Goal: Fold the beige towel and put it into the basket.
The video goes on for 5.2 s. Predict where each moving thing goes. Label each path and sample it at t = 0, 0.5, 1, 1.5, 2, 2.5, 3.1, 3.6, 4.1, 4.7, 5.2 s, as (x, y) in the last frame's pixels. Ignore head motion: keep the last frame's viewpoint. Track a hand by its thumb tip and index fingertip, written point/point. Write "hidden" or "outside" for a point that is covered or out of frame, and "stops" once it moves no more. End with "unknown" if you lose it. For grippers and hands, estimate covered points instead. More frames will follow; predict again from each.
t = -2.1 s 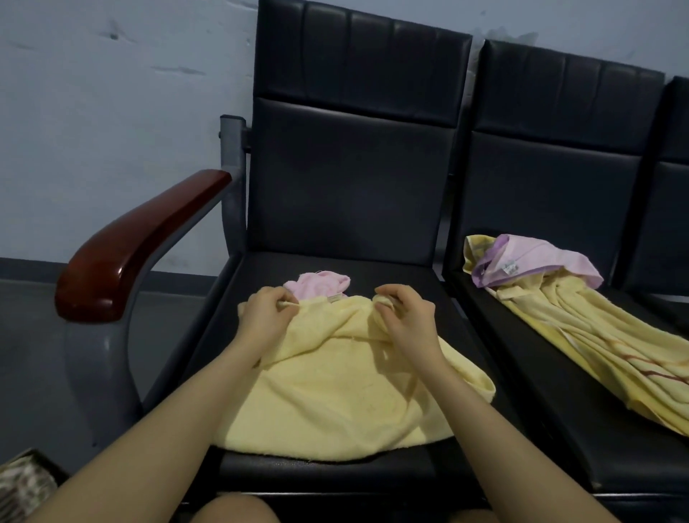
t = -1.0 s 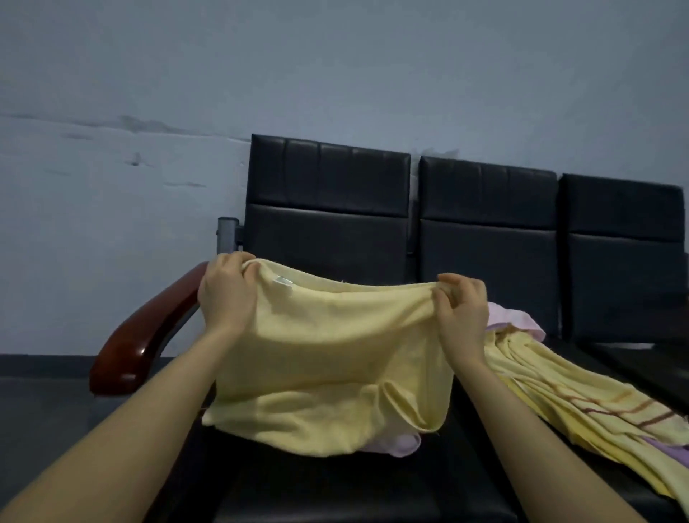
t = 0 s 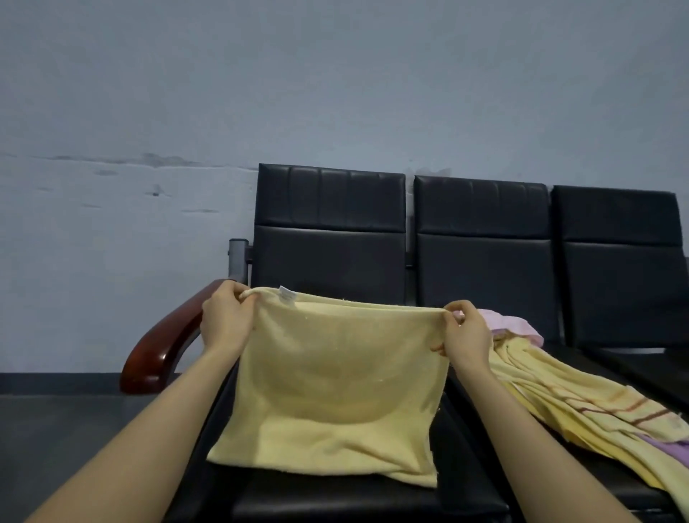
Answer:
beige (pale yellow) towel: (336, 388) (335, 385) (342, 276) (341, 355) (340, 416) (339, 401) (336, 414) (335, 424) (323, 422) (324, 414) (347, 403)
left hand: (251, 291)/(252, 294) (254, 293)/(255, 292) (249, 210)/(249, 209) (239, 299)/(242, 294) (253, 366)/(255, 359) (264, 344)/(264, 340) (322, 395)/(318, 376) (278, 393)/(269, 380) (273, 400)/(276, 383) (311, 359)/(315, 339) (397, 374)/(396, 356)
right hand: (450, 309)/(444, 310) (438, 302)/(431, 302) (443, 214)/(439, 208) (447, 298)/(441, 292) (428, 376)/(420, 370) (413, 356)/(409, 351) (348, 406)/(347, 381) (344, 399)/(338, 388) (330, 412)/(325, 389) (346, 391)/(341, 383) (410, 396)/(404, 393)

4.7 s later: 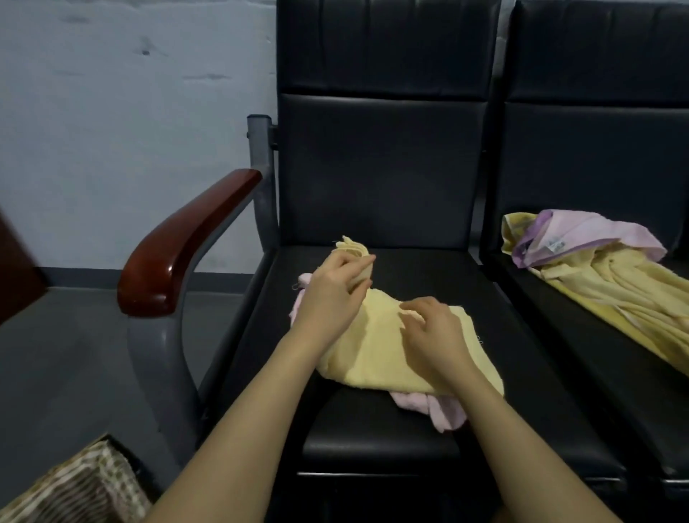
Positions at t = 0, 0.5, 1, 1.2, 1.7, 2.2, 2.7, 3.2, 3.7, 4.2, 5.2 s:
beige (pale yellow) towel: (382, 343) (407, 329) (433, 342) (433, 341) (442, 341) (431, 338) (434, 343) (436, 345) (438, 338) (456, 330) (442, 326)
left hand: (367, 278)/(372, 251) (480, 299)/(477, 274) (407, 309)/(401, 303) (411, 318)/(404, 296) (433, 333)/(431, 315) (415, 366)/(413, 358) (384, 376)/(389, 363) (398, 395)/(384, 386) (395, 364)/(396, 345) (404, 312)/(410, 287) (437, 308)/(440, 295)
right hand: (407, 314)/(400, 303) (493, 324)/(483, 319) (462, 317)/(472, 302) (471, 311)/(475, 289) (469, 312)/(464, 312) (458, 377)/(465, 349) (485, 388)/(490, 387) (486, 388)/(485, 384) (493, 376)/(493, 376) (512, 334)/(510, 332) (461, 311)/(456, 294)

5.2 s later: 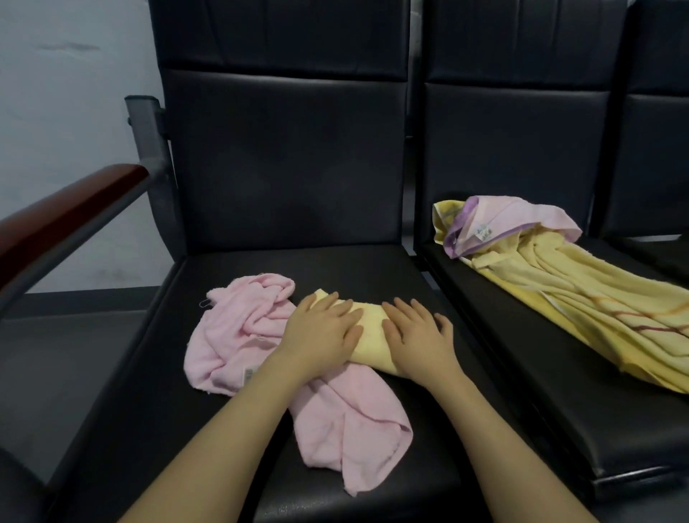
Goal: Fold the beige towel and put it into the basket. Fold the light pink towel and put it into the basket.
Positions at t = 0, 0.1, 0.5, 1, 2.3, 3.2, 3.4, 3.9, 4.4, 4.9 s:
beige (pale yellow) towel: (369, 335) (373, 338) (375, 332) (367, 335) outside outside outside outside stops
left hand: (359, 318)/(364, 300) (357, 320)/(363, 300) (329, 290)/(327, 284) (334, 312)/(334, 294) outside outside outside outside outside outside
right hand: (387, 317)/(383, 297) (392, 322)/(391, 300) (421, 318)/(414, 308) (405, 325)/(420, 293) outside outside outside outside outside outside

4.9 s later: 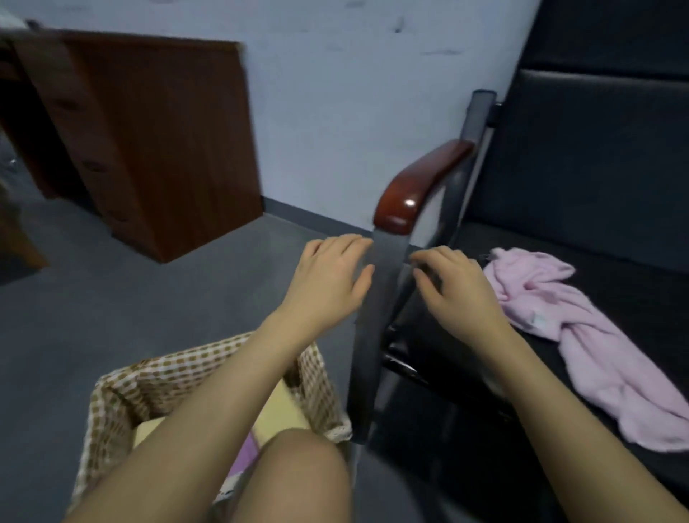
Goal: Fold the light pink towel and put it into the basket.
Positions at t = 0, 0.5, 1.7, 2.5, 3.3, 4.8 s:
light pink towel: (576, 334) (576, 334) (663, 310) (616, 318) (599, 329) (674, 320)
left hand: (371, 268)/(366, 249) (561, 302)/(549, 278) (582, 239)/(582, 232) (588, 288)/(591, 269) (579, 284)/(570, 270) outside
right hand: (417, 274)/(409, 264) (589, 324)/(575, 307) outside (661, 330)/(637, 305) (652, 316)/(637, 309) outside

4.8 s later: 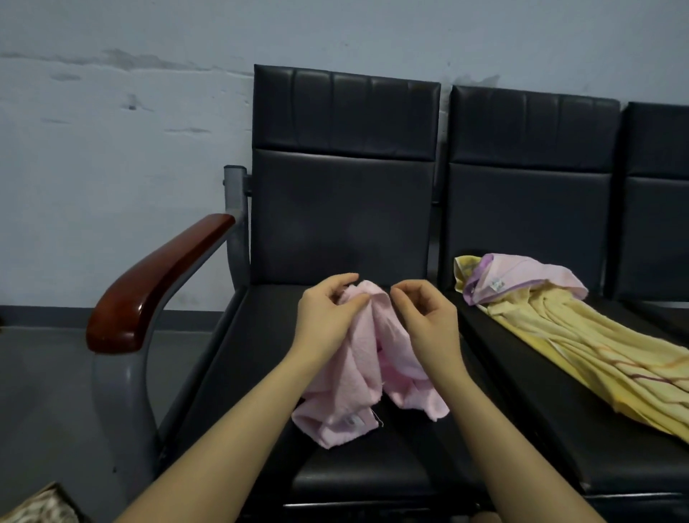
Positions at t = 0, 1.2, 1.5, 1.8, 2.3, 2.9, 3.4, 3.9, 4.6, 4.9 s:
light pink towel: (366, 361) (368, 374) (373, 332) (367, 272) (346, 322) (345, 335) (340, 357) (345, 317) (349, 323) (348, 350)
left hand: (366, 295)/(358, 271) (316, 290)/(321, 280) (307, 195)/(311, 183) (293, 114)/(286, 95) (258, 184)/(263, 175) (237, 241)/(232, 226) (255, 270)/(254, 275) (277, 218)/(279, 221) (267, 279)/(266, 279) (284, 316)/(283, 312)
right hand: (395, 292)/(390, 292) (402, 295)/(398, 293) (433, 219)/(434, 215) (473, 146)/(481, 130) (457, 199)/(452, 191) (463, 249)/(459, 227) (441, 276)/(435, 276) (440, 226)/(432, 222) (436, 273)/(433, 267) (417, 318)/(412, 317)

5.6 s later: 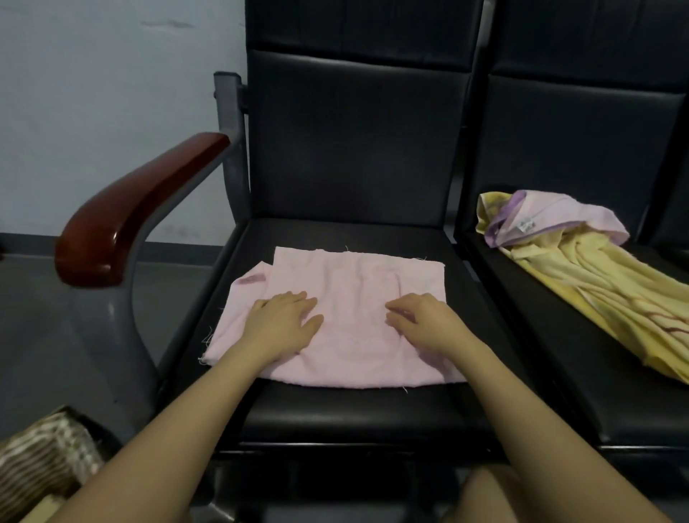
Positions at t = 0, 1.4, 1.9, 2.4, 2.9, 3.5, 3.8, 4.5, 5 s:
light pink towel: (347, 320) (353, 330) (339, 330) (327, 337) (330, 344) (340, 319) (348, 314) (365, 257) (373, 210)
left hand: (320, 311)/(317, 290) (284, 232)/(291, 232) (228, 231)/(228, 219) (222, 252)/(229, 257) (240, 268)/(239, 260) (246, 217)/(251, 219) (242, 211)/(243, 218) (221, 114)/(223, 135) outside
right hand: (388, 312)/(385, 303) (436, 251)/(427, 251) (447, 239)/(436, 225) (420, 262)/(415, 260) (399, 285)/(400, 281) (417, 247)/(423, 235) (450, 248)/(449, 245) (533, 175)/(526, 179) (623, 70)/(617, 59)

